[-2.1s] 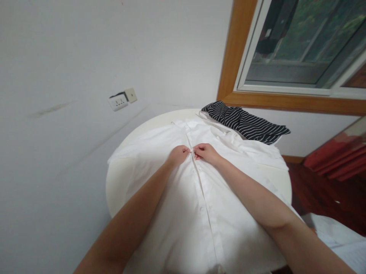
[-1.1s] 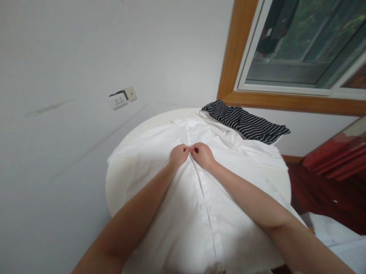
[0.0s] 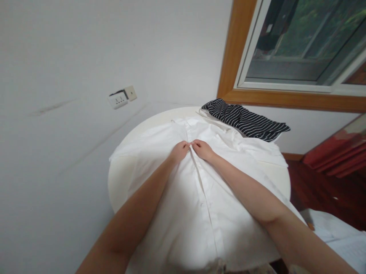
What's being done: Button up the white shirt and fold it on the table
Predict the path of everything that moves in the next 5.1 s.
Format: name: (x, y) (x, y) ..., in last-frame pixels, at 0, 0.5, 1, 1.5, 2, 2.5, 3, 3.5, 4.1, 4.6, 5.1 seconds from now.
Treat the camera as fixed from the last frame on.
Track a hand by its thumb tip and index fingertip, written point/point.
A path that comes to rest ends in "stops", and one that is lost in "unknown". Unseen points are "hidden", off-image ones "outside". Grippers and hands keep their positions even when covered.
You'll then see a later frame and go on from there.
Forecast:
white button-up shirt: (200, 177) (200, 178) (199, 176) (199, 168) stops
left hand: (188, 145)/(190, 149) (189, 147)/(190, 150) (186, 145)/(186, 140) (184, 138)/(184, 133) (187, 146)/(187, 147) (191, 155)/(191, 158) (193, 158)/(190, 159) (193, 157)/(190, 160) (197, 158)/(191, 159) (196, 160)/(192, 161) (192, 153)/(189, 162)

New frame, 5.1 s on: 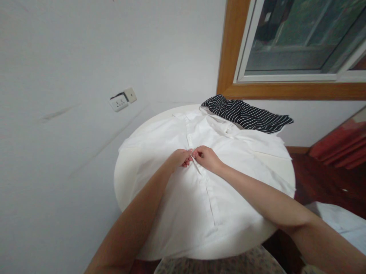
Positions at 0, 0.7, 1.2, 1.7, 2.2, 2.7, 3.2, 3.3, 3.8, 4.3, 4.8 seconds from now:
white button-up shirt: (200, 167) (200, 166) (200, 166) (199, 165) (197, 155) (197, 152) stops
left hand: (194, 150)/(191, 160) (191, 151)/(191, 157) (192, 151)/(191, 157) (188, 152)/(187, 146) (187, 146)/(185, 139) (190, 142)/(190, 142) (195, 153)/(194, 155) (195, 155)/(194, 157) (197, 158)/(196, 158) (198, 158)/(196, 162) (201, 158)/(196, 160)
right hand: (196, 155)/(194, 158) (194, 152)/(195, 156) (194, 149)/(198, 156) (205, 153)/(201, 149) (200, 152)/(199, 144) (198, 144)/(197, 137) (201, 143)/(198, 143) (198, 153)/(197, 150) (204, 162)/(204, 160) (205, 156)/(203, 156) (204, 157)/(199, 157)

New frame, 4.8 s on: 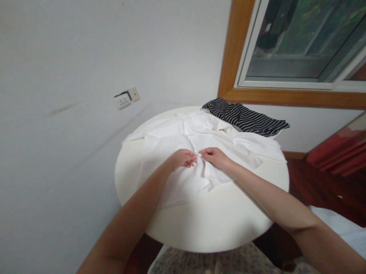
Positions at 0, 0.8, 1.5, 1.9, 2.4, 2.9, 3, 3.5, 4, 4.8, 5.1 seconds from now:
white button-up shirt: (197, 151) (196, 151) (195, 151) (195, 151) (195, 151) (195, 151) (195, 152) (196, 153) (196, 158) (195, 160) (195, 161)
left hand: (200, 157)/(195, 160) (199, 160)/(196, 161) (198, 152)/(194, 161) (195, 152)/(192, 160) (197, 153)/(192, 160) (192, 152)/(193, 151) (190, 151)/(192, 146) (191, 154)/(191, 146) (199, 190)/(196, 184) (187, 167)/(186, 168) (179, 171)/(179, 158)
right hand: (203, 157)/(198, 157) (198, 158)/(198, 157) (197, 157)/(194, 159) (194, 154)/(195, 158) (196, 153)/(199, 160) (204, 150)/(203, 152) (207, 151)/(207, 148) (218, 155)/(215, 147) (207, 189)/(202, 184) (205, 167)/(202, 167) (207, 165)/(206, 152)

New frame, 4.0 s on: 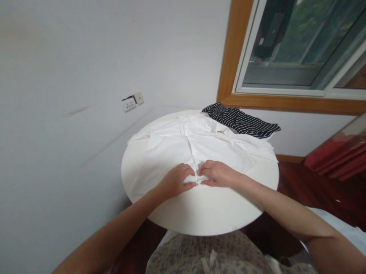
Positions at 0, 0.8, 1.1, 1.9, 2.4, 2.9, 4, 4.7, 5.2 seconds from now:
white button-up shirt: (194, 155) (193, 156) (193, 159) (195, 172) (197, 181) (197, 179) (198, 183) (196, 185) (194, 180)
left hand: (196, 183)/(194, 178) (186, 163)/(185, 164) (179, 167)/(179, 156) (187, 166)/(187, 155) (172, 184)/(169, 169) (184, 156)/(183, 147) (177, 143)/(174, 137) (176, 139)/(176, 134) (182, 130)/(182, 130)
right hand: (203, 182)/(199, 178) (202, 162)/(199, 163) (204, 163)/(204, 151) (197, 162)/(198, 152) (217, 179)/(219, 165) (195, 149)/(197, 142) (203, 140)/(206, 134) (200, 139)/(201, 136) (193, 139)/(192, 137)

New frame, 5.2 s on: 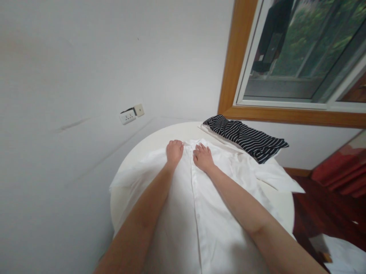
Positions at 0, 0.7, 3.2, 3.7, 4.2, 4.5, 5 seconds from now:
left hand: (183, 144)/(183, 144) (189, 154)/(189, 148) (134, 144)/(133, 147) (144, 150)/(140, 143) (130, 160)/(124, 165) unknown
right hand: (195, 155)/(194, 152) (201, 151)/(207, 146) unknown

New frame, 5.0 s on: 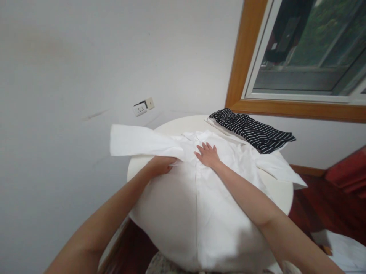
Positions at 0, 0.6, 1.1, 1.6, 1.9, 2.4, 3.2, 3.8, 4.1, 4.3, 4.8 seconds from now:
left hand: (169, 163)/(171, 164) (170, 164)/(180, 156) (170, 165)/(180, 155) (161, 161)/(168, 151) (146, 157)/(150, 151) (140, 160)/(147, 156) (156, 135)/(156, 138) (162, 140)/(164, 140) (165, 154)/(166, 148) (165, 153)/(165, 146) (202, 173)/(203, 160)
right hand: (196, 153)/(198, 146) (176, 149)/(174, 142) (197, 139)/(195, 137) (236, 145)/(234, 151) (238, 150)/(242, 150) (243, 177)/(242, 184) (243, 177)/(244, 181) (245, 174)/(247, 175) (246, 176)/(248, 168) (246, 179)/(246, 172) (243, 180)/(242, 174)

